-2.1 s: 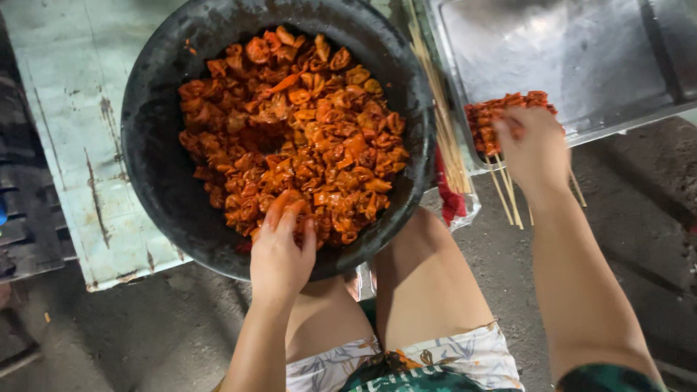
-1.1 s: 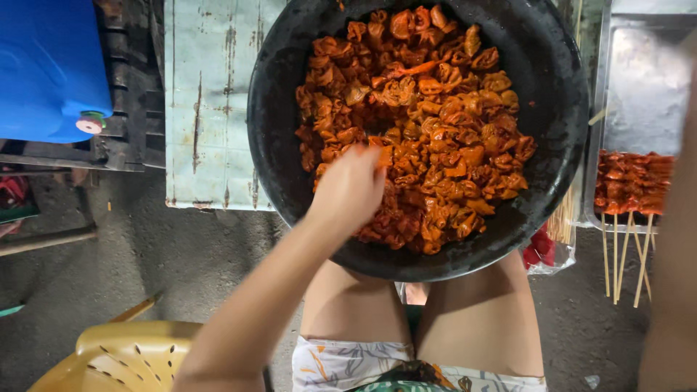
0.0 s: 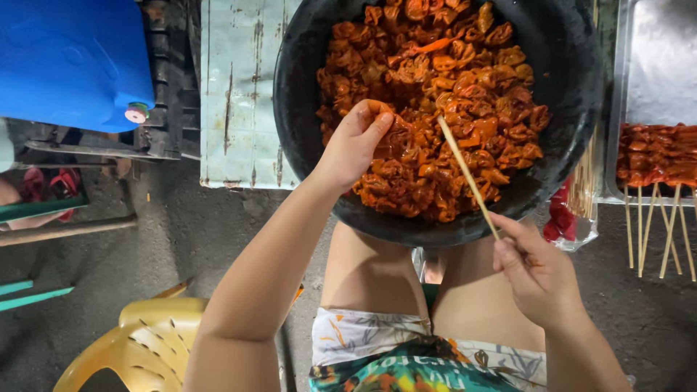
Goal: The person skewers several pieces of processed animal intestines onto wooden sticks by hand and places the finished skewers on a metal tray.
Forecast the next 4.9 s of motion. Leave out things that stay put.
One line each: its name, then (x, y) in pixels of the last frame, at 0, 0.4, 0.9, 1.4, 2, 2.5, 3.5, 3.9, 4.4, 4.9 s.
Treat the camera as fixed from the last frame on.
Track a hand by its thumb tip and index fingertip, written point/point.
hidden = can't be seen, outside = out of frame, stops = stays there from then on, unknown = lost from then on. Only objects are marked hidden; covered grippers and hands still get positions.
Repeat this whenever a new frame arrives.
wooden skewer stick: (470, 180) (450, 203) (487, 181) (464, 194) (454, 205) (456, 204) (512, 167) (480, 187) (467, 198) (451, 179)
orange marinated intestine piece: hidden hidden hidden (412, 136) (417, 144) (419, 145) (515, 173) (482, 190) (469, 199) (458, 184)
orange marinated intestine piece: hidden hidden hidden hidden hidden hidden (474, 132) (436, 122) (431, 139) (452, 168)
left hand: (389, 113)/(394, 114) (384, 124)/(390, 121) (403, 162)/(418, 142) (406, 130)/(409, 127) (412, 139)/(418, 135) (417, 142)/(425, 139) (463, 142)/(455, 139) (424, 117)/(439, 114) (431, 132)/(436, 125) (448, 169)/(459, 146)
right hand: (499, 248)/(492, 220) (487, 260)/(479, 232) (511, 250)/(509, 221) (502, 255)/(494, 229) (496, 257)/(486, 233) (495, 257)/(486, 232) (529, 233)/(529, 210) (512, 245)/(510, 220) (503, 252)/(497, 226) (482, 239)/(477, 212)

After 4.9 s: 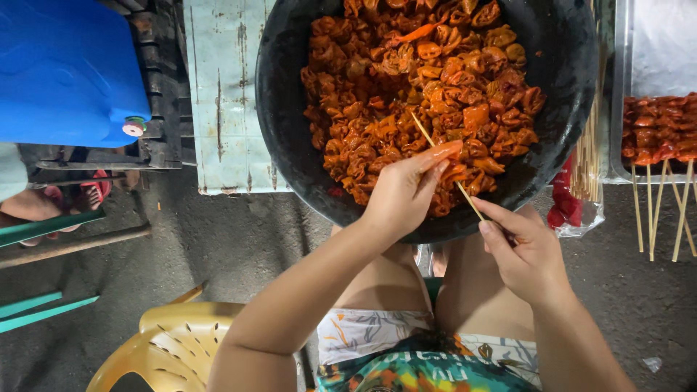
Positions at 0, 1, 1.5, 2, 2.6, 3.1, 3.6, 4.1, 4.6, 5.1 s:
wooden skewer stick: (449, 170) (475, 124) (479, 125) (492, 126) (484, 157) (482, 165) (487, 165) (467, 177) (449, 191) (450, 192)
orange marinated intestine piece: (456, 174) (481, 135) (485, 135) (495, 136) (489, 167) (488, 176) (492, 177) (473, 186) (455, 197) (453, 195)
orange marinated intestine piece: (446, 159) (475, 118) (476, 116) (488, 117) (483, 150) (482, 159) (487, 160) (463, 172) (446, 185) (443, 182)
orange marinated intestine piece: hidden hidden hidden hidden hidden hidden hidden (393, 139) (396, 154) (406, 151)
left hand: (443, 161)/(453, 135) (372, 112)/(375, 92) (408, 121)/(407, 111) (436, 146)/(432, 130) (396, 157)/(405, 150) (395, 159)/(383, 152) (417, 178)/(421, 172) (395, 144)/(391, 128) (390, 144)/(401, 135) (405, 160)/(416, 142)
right hand: (485, 229)/(478, 202) (496, 195)/(488, 175) (502, 195)/(496, 175) (509, 195)/(502, 175) (508, 222)/(500, 202) (508, 230)/(500, 211) (512, 232)/(506, 213) (507, 235)/(500, 210) (499, 242)/(492, 217) (495, 242)/(486, 215)

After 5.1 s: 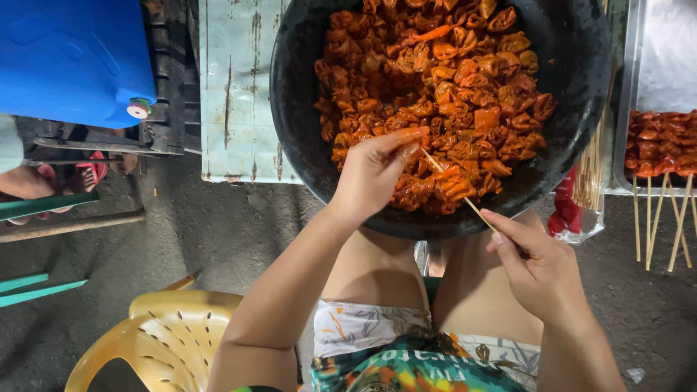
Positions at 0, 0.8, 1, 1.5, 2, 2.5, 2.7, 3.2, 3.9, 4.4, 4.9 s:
wooden skewer stick: (455, 187) (454, 186) (451, 188) (446, 186) (471, 171) (451, 186) (442, 193) (443, 194) (448, 182) (442, 183) (435, 182)
orange marinated intestine piece: (458, 191) (458, 190) (455, 191) (451, 190) (476, 179) (456, 192) (448, 198) (448, 200) (453, 189) (448, 190) (440, 190)
orange marinated intestine piece: (450, 177) (450, 176) (445, 178) (445, 179) (470, 167) (448, 181) (438, 186) (441, 189) (446, 178) (442, 179) (434, 178)
orange marinated intestine piece: (416, 143) (417, 140) (418, 142) (438, 169) (462, 155) (440, 171) (431, 178) (434, 179) (440, 168) (438, 167) (428, 166)
orange marinated intestine piece: hidden hidden hidden hidden hidden (393, 136) (391, 141) (401, 144) (431, 155) (426, 154) (417, 148)
left hand: (414, 152)/(426, 135) (397, 140)/(407, 124) (397, 137)/(404, 122) (423, 163)/(438, 153) (413, 163)/(402, 152) (383, 134)/(392, 120) (388, 136)/(390, 128) (398, 139)/(406, 126) (415, 161)/(406, 123) (437, 167)/(439, 148) (406, 145)/(416, 138)
right hand: (497, 238)/(490, 212) (493, 238)/(488, 214) (491, 239)/(486, 215) (488, 235)/(482, 211) (504, 229)/(500, 206) (494, 239)/(488, 214) (488, 244)/(479, 219) (490, 244)/(481, 220) (484, 237)/(477, 214) (475, 237)/(469, 215) (469, 236)/(463, 212)

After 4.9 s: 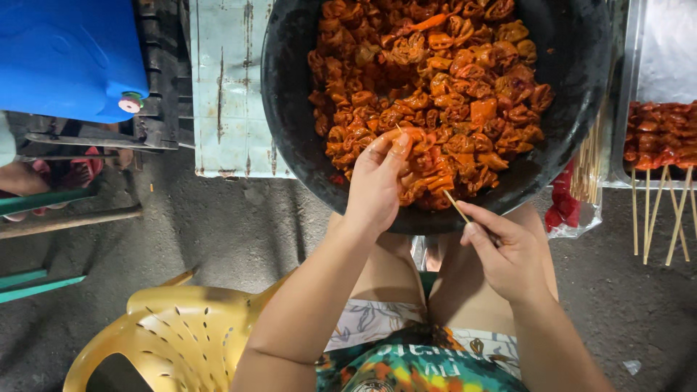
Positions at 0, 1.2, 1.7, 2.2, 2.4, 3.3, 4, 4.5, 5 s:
wooden skewer stick: (435, 176) (502, 157) (488, 160) (481, 165) (474, 171) (472, 173) (460, 177) (455, 173) (453, 175)
orange marinated intestine piece: (440, 184) (508, 171) (495, 173) (488, 177) (481, 182) (480, 182) (467, 186) stops
orange marinated intestine piece: (433, 172) (503, 156) (489, 160) (481, 164) (474, 169) (471, 170) (459, 175) stops
orange marinated intestine piece: (427, 160) (496, 140) (482, 144) (473, 150) (465, 157) (462, 159) (450, 164) (450, 157) (445, 157)
orange marinated intestine piece: (415, 142) (488, 121) (474, 125) (461, 134) (452, 139) (449, 145) (439, 151) stops
orange marinated intestine piece: hidden hidden hidden (407, 127) (407, 130) (408, 131) (427, 134) stops
left hand: (403, 139)/(414, 132) (419, 110)/(424, 109) (395, 164)/(407, 146) (408, 128)/(412, 124) (405, 123)/(406, 119) (403, 127)/(413, 120) (424, 138)/(428, 124) (442, 153)/(436, 126) (453, 161)/(452, 142)
right hand: (469, 230)/(463, 207) (526, 223)/(526, 199) (516, 226)/(515, 201) (514, 228)/(510, 203) (511, 228)/(505, 204) (513, 228)/(507, 205) (503, 230)/(496, 206) (495, 228)/(488, 205) (489, 227)/(483, 205)

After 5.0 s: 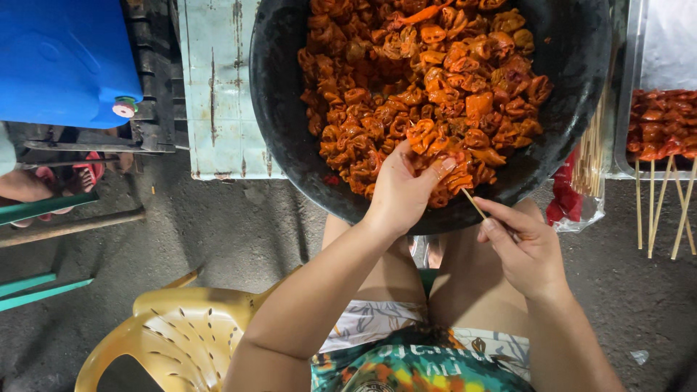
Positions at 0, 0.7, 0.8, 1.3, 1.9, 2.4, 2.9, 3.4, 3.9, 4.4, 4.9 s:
wooden skewer stick: (450, 172) (457, 164) (468, 159) (494, 141) (689, 175) hidden hidden hidden hidden hidden hidden
wooden skewer stick: hidden hidden hidden hidden hidden hidden hidden hidden (557, 216) (464, 197) (458, 205)
orange marinated intestine piece: (458, 182) (466, 176) (473, 171) (501, 158) (693, 157) hidden hidden hidden hidden hidden hidden
orange marinated intestine piece: (453, 170) (458, 163) (467, 158) (495, 143) (696, 144) hidden hidden hidden hidden hidden hidden
orange marinated intestine piece: (441, 155) (450, 150) (459, 143) (489, 128) outside hidden hidden hidden hidden hidden hidden
orange marinated intestine piece: (431, 145) (441, 135) (453, 129) (482, 113) outside hidden hidden hidden hidden hidden hidden
orange marinated intestine piece: (421, 134) (433, 122) (445, 112) (474, 98) outside hidden hidden hidden hidden hidden hidden
orange marinated intestine piece: hidden hidden hidden hidden hidden hidden hidden hidden (406, 124) (403, 140) (414, 156)
left hand: (448, 160)/(447, 140) (447, 175)/(435, 129) (426, 180)/(419, 138) (404, 176)/(397, 162) (403, 176)/(395, 158) (404, 176)/(394, 157) (403, 179)/(395, 161) (392, 146)/(391, 138) (408, 139)/(402, 128) (397, 134)/(399, 128) (408, 156)/(412, 150)
right hand: (487, 225)/(481, 202) (492, 218)/(487, 200) (497, 216)/(496, 197) (523, 205)/(526, 186) (693, 195)/outside (643, 93)/(651, 88) (623, 21)/(627, 24) unknown

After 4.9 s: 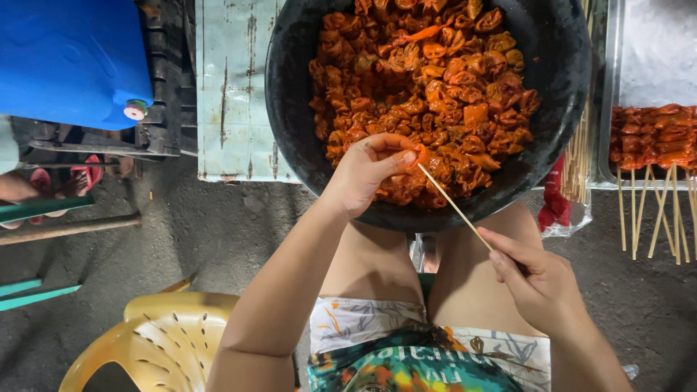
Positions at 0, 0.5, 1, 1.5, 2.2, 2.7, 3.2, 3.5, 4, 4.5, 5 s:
wooden skewer stick: (454, 206) (456, 170) (473, 160) (463, 179) (452, 189) (467, 166) (469, 170) (456, 183) (459, 181) (465, 177) (454, 186)
orange marinated intestine piece: (414, 156) (454, 163) (471, 153) (459, 170) (444, 176) (464, 160) (466, 165) (452, 175) (456, 175) (462, 170) (449, 179)
orange marinated intestine piece: hidden hidden (417, 118) (416, 128) (416, 136) (457, 148) (460, 152) (444, 164) (449, 164) (455, 159) (440, 169)
left hand: (408, 156)/(412, 151) (403, 134)/(408, 120) (418, 124)/(415, 116) (413, 129)/(418, 117) (410, 137)/(415, 131) (407, 146)/(399, 129) (407, 139)/(409, 133) (393, 131)/(397, 122) (399, 126)/(396, 128) (408, 153)/(403, 143) (393, 125)/(400, 119)
right hand: (494, 258)/(485, 231) (490, 234)/(484, 209) (502, 224)/(496, 201) (498, 240)/(492, 215) (487, 240)/(480, 215) (496, 228)/(492, 203) (504, 236)/(498, 209) (496, 241)/(489, 216) (497, 240)/(491, 216) (501, 236)/(496, 213) (497, 242)/(489, 219)

